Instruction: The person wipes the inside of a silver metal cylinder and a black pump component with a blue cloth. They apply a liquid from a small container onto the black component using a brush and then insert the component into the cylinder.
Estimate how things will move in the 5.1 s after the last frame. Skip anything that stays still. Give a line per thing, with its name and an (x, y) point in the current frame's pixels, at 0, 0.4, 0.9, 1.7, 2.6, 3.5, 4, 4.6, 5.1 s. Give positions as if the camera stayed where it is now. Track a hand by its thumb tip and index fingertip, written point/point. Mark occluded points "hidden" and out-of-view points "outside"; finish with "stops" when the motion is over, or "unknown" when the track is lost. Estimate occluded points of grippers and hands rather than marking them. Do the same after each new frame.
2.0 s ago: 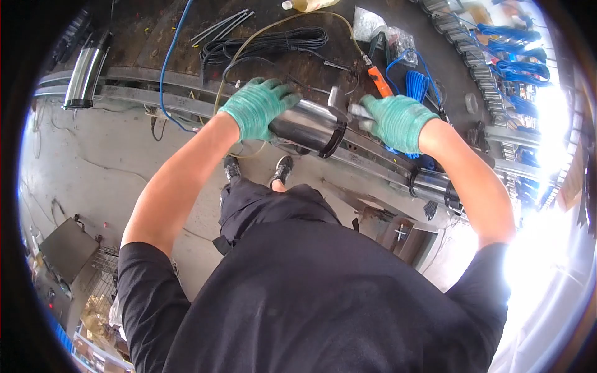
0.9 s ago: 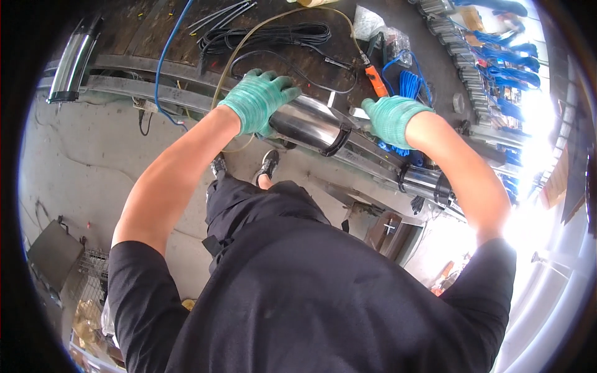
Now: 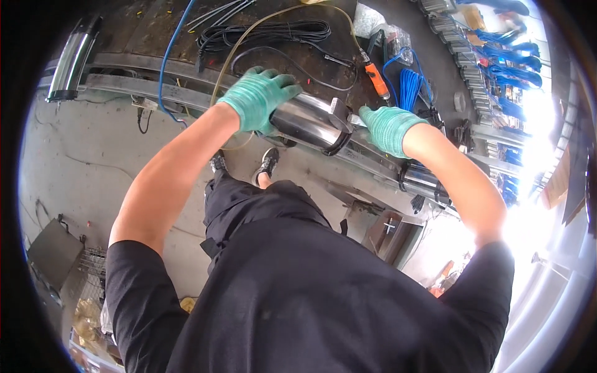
hammer with black grip: (357, 120) (363, 119) (377, 102) (363, 121) (379, 119) (377, 207) (339, 197) (346, 204) (350, 200)
silver cylindrical pump body: (293, 115) (296, 116) (295, 115) (304, 115) (310, 118) (300, 112) (313, 110) stops
round black pump end cover: (338, 140) (340, 142) (342, 134) (345, 142) (351, 141) (343, 135) (335, 131) stops
left hand: (270, 127)/(296, 88) (272, 129)/(299, 90) (270, 129)/(296, 89) (295, 141)/(323, 99) (295, 140)/(326, 103) (320, 145)/(338, 101) stops
right hand: (367, 125)/(372, 112) (371, 129)/(379, 117) (378, 118)/(387, 102) (378, 130)/(380, 122) (383, 131)/(390, 117) (379, 164)/(375, 167) (350, 156)/(346, 154) (365, 163)/(361, 161) (359, 160)/(353, 159)

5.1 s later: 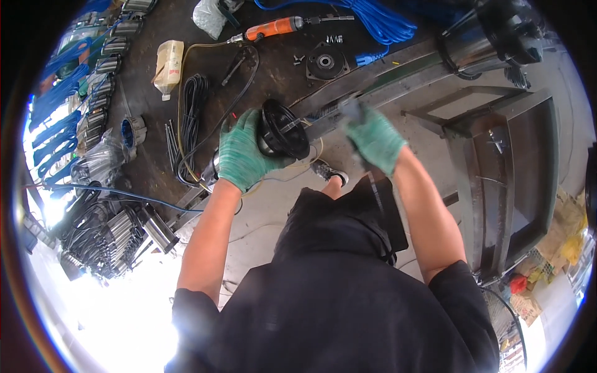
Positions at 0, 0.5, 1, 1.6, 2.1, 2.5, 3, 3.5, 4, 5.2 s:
hammer with black grip: (377, 175) (376, 177) (369, 166) (357, 168) (361, 159) (372, 142) (362, 168) (389, 16) outside outside
silver cylindrical pump body: (238, 152) (239, 149) (235, 148) (237, 150) (231, 154) (231, 158) (234, 158) (228, 166) (223, 172) (230, 165)
round black pump end cover: (284, 131) (284, 127) (275, 124) (275, 122) (274, 123) (276, 125) (283, 122) (285, 114) (285, 117) (319, 133)
left hand: (290, 160)/(260, 107) (291, 154)/(259, 104) (281, 148)/(252, 102) (285, 147)/(255, 104) (285, 147)/(254, 104) (284, 150)/(254, 105) (290, 148)/(258, 98) (292, 141)/(260, 91) (282, 155)/(246, 100) (331, 168)/(280, 102)
right hand: (345, 121)/(346, 123) (349, 120)/(352, 115) (329, 119)/(336, 112) (318, 115)/(324, 108) (318, 115)/(322, 108) (333, 99)/(336, 96) (323, 124)/(328, 127) outside (295, 110)/(294, 80) (335, 109)/(318, 108)

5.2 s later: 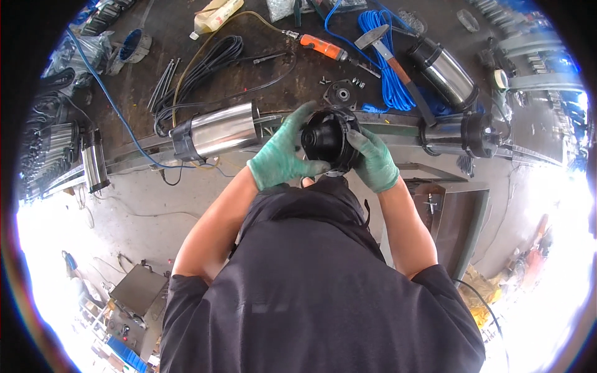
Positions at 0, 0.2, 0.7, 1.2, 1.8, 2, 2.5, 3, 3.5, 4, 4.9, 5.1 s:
round black pump end cover: (330, 139) (327, 142) (329, 133) (331, 130) (319, 126) (318, 126) (320, 124) (319, 124) (319, 129) (319, 123) stops
thin black rubber O-ring: hidden hidden hidden hidden hidden hidden hidden hidden (317, 122) (266, 145) (257, 158) (251, 159)
left hand: (324, 168)/(315, 103) (330, 173)/(325, 111) (336, 154)/(329, 110) (339, 149)/(336, 113) (330, 141)/(327, 108) (329, 138)/(326, 108) (331, 135)/(330, 106) (324, 135)/(324, 102) (306, 125)/(311, 113) (238, 133)/(244, 132) (239, 170)/(243, 156) (231, 162)/(232, 152)
right hand: (356, 129)/(334, 122) (346, 128)/(326, 132) (346, 119)/(327, 121) (344, 135)/(343, 128) (341, 133)/(337, 122) (338, 131)/(335, 122) (333, 124)/(334, 122) (330, 126)/(335, 123) (325, 125)/(321, 123) (302, 155)/(297, 153) (267, 168)/(265, 166) (277, 167)/(275, 164)

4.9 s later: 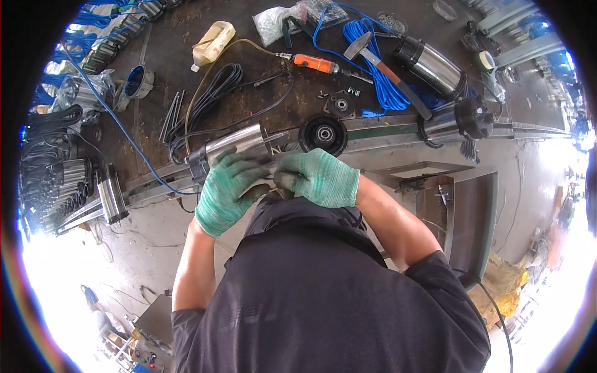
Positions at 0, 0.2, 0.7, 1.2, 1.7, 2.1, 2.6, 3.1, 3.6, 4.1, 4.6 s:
thin black rubber O-ring: (271, 172) (266, 173) (271, 170) (270, 178) (275, 177) (283, 177) (286, 170) (284, 166) (278, 158) (327, 151) (328, 150)
left hand: (257, 184)/(259, 171) (248, 178)/(248, 168) (255, 174)/(255, 164) (252, 183)/(253, 173) (253, 178)/(252, 172) (273, 187)/(273, 177) (276, 184)/(280, 171) (267, 172)/(264, 151) (264, 169)/(266, 159) (305, 141)/(304, 137) (307, 146)/(299, 130)
right hand: (282, 179)/(280, 178) (291, 176)/(289, 175) (291, 174)/(288, 173) (290, 179)/(290, 179) (298, 179)/(293, 175) (293, 178)/(291, 178) (294, 176)/(291, 174) (304, 164)/(301, 166) (304, 162)/(303, 164) (340, 133)/(341, 131) (331, 124)/(332, 121)

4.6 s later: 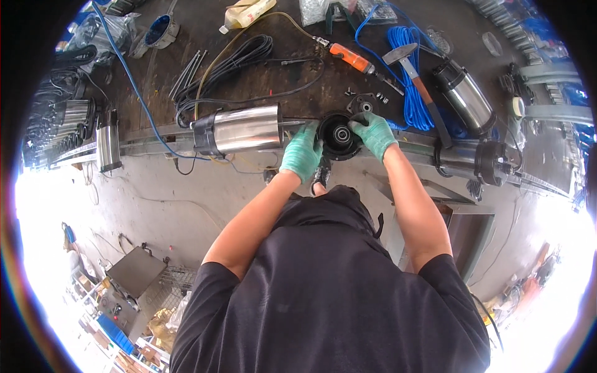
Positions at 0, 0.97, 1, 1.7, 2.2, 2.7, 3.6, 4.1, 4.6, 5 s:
left hand: (319, 140)/(316, 121) (317, 144)/(314, 127) (318, 144)/(315, 127) (325, 147)/(317, 125) (321, 146)/(313, 116) (316, 145)/(312, 125) (318, 143)/(316, 125) (318, 147)/(315, 123) (332, 158)/(320, 116) (342, 157)/(323, 111)

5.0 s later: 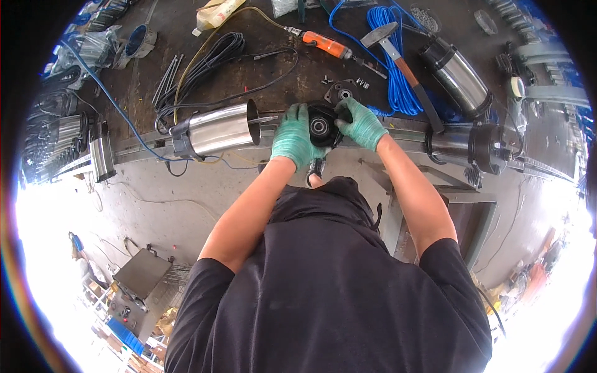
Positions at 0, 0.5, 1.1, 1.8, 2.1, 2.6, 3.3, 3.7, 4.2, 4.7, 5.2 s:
round black pump end cover: (320, 126) (320, 125) (321, 123) (329, 125) (305, 116) (205, 120) (177, 117) (215, 101) (234, 120) (289, 136) (381, 171)
small metal seal ring: hidden hidden hidden hidden hidden hidden hidden (240, 97) (230, 118) (251, 113) (344, 76)
left hand: (325, 149)/(301, 103) (322, 148)/(304, 100) (322, 148)/(305, 97) (314, 134)/(301, 103) (234, 91)/(305, 94) (167, 110)/(206, 87) (136, 117)/(189, 82) (189, 142)/(172, 83) (227, 131)/(225, 109) (253, 125)/(255, 105) (341, 79)/(343, 70)
right hand: (338, 122)/(338, 109) (344, 118)/(342, 109) (340, 112)/(342, 105) (353, 125)/(359, 114) (338, 111)/(335, 90) (228, 99)/(238, 74) (200, 127)/(195, 85) (236, 88)/(244, 66) (252, 100)/(240, 89) (318, 125)/(302, 106) (404, 175)/(399, 155)

